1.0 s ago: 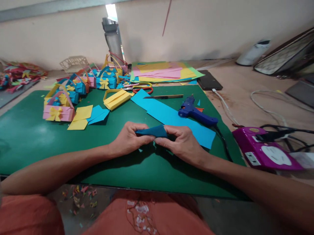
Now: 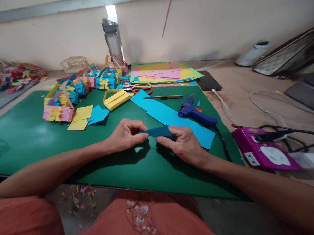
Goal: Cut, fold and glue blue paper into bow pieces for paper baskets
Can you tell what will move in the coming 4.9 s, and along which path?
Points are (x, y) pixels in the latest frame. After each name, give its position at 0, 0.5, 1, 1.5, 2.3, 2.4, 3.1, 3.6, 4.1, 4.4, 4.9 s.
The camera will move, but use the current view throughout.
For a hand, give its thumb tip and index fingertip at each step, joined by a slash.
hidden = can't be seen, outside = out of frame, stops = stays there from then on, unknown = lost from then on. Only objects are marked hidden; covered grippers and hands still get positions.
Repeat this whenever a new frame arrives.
folded blue paper triangle: (159, 132) (161, 128) (161, 132) (161, 129) (154, 123) (151, 120) (158, 132) (155, 127) (149, 122) (149, 123) (149, 126)
left hand: (149, 135)/(147, 138) (141, 125)/(139, 129) (153, 133)/(148, 141) (148, 128)/(146, 131) (152, 125)/(146, 129) (148, 120)/(141, 119) (156, 135)/(154, 136) (152, 128)/(148, 129) (147, 121)/(141, 120) (146, 121)/(139, 121) (147, 124)/(140, 124)
right hand: (157, 136)/(171, 144) (159, 133)/(173, 141) (156, 137)/(165, 145) (157, 134)/(167, 143) (158, 135)/(168, 144) (158, 135)/(166, 143) (155, 136)/(160, 144) (157, 137)/(162, 145) (157, 138)/(161, 145) (156, 142)/(157, 147) (153, 149)/(154, 154)

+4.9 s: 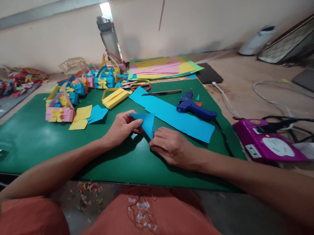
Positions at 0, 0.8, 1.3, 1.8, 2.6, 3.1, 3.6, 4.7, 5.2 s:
folded blue paper triangle: (147, 122) (150, 134) (150, 135) (150, 136) (151, 137) (151, 141) stops
left hand: (145, 120)/(138, 121) (149, 130)/(145, 133) (149, 131)/(147, 134) (148, 131)/(147, 135) (148, 131)/(148, 136) (150, 134)/(148, 138) (149, 134)/(148, 138) stops

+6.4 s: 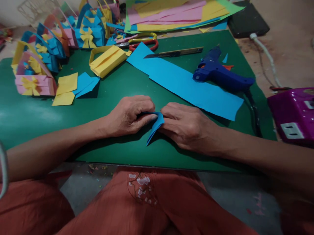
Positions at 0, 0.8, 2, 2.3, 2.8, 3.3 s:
folded blue paper triangle: (157, 122) (157, 123) (161, 110) (160, 109) (160, 102) (159, 98)
left hand: (157, 115)/(151, 119) (157, 116)/(151, 118) (152, 108)/(147, 116) (158, 113)/(147, 121) (156, 109)/(146, 117) (144, 98)/(139, 110)
right hand: (159, 126)/(159, 130) (159, 126)/(160, 132) (163, 113)/(160, 87) (164, 112)/(159, 88) (166, 109)/(161, 86) (172, 102)/(164, 84)

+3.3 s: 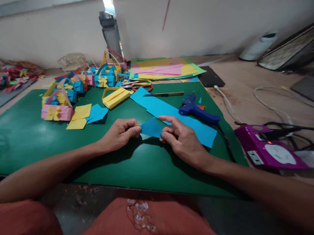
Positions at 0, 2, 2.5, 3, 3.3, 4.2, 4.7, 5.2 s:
folded blue paper triangle: (153, 128) hidden (137, 110) (138, 111) (136, 109) (149, 90) (153, 96) (153, 96)
scissors with red and yellow handles: (137, 86) (137, 86) (139, 84) (137, 74) (155, 76) (177, 117) stops

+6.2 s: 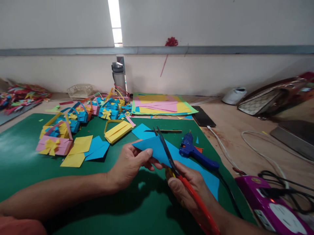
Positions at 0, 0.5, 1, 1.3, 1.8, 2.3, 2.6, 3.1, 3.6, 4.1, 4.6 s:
folded blue paper triangle: (155, 148) (155, 147) (156, 147) (155, 148) (149, 136) (153, 146) (162, 167) (164, 167) (161, 159) (154, 147) (151, 145)
scissors with red and yellow handles: (175, 171) (175, 171) (175, 171) (175, 172) (177, 167) (180, 161) (182, 157) (183, 156) (189, 154) (179, 168) (181, 175)
left hand: (156, 147)/(158, 154) (157, 148)/(159, 154) (157, 148)/(160, 155) (156, 148)/(159, 154) (149, 138)/(152, 150) (153, 148)/(151, 150) (155, 169)/(159, 170) (159, 153)/(153, 160) (163, 165)/(151, 166) (160, 153)/(151, 161) (157, 151)/(156, 152)
right hand: (165, 178)/(158, 170) (165, 175)/(157, 169) (165, 174)/(158, 169) (165, 177)/(156, 168) (170, 169)/(164, 164) (169, 164)/(164, 153) (174, 164)/(167, 151) (171, 171)/(170, 152) (174, 164)/(175, 149) (175, 177)/(166, 164) (178, 187)/(167, 175)

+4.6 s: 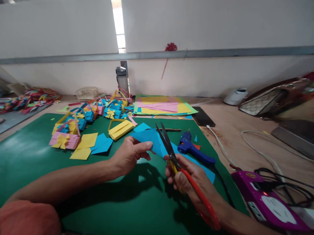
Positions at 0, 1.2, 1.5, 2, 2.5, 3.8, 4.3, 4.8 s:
folded blue paper triangle: (150, 138) (153, 145) (153, 145) (153, 146) (153, 146) (137, 170) (141, 166) (140, 167)
scissors with red and yellow handles: (175, 163) (173, 166) (173, 166) (173, 167) (173, 167) (137, 146) (139, 149) (139, 149)
left hand: (155, 142)/(154, 144) (160, 149)/(158, 156) (160, 149)/(159, 158) (159, 149)/(160, 155) (160, 150)/(160, 156) (142, 177)/(140, 181) (144, 172)/(146, 172) (144, 174)/(146, 173)
right hand: (171, 171)/(164, 165) (165, 171)/(162, 169) (165, 171)/(162, 170) (164, 170)/(162, 171) (163, 170)/(161, 172) (144, 144)/(140, 140) (153, 171)/(149, 167) (151, 173)/(150, 171)

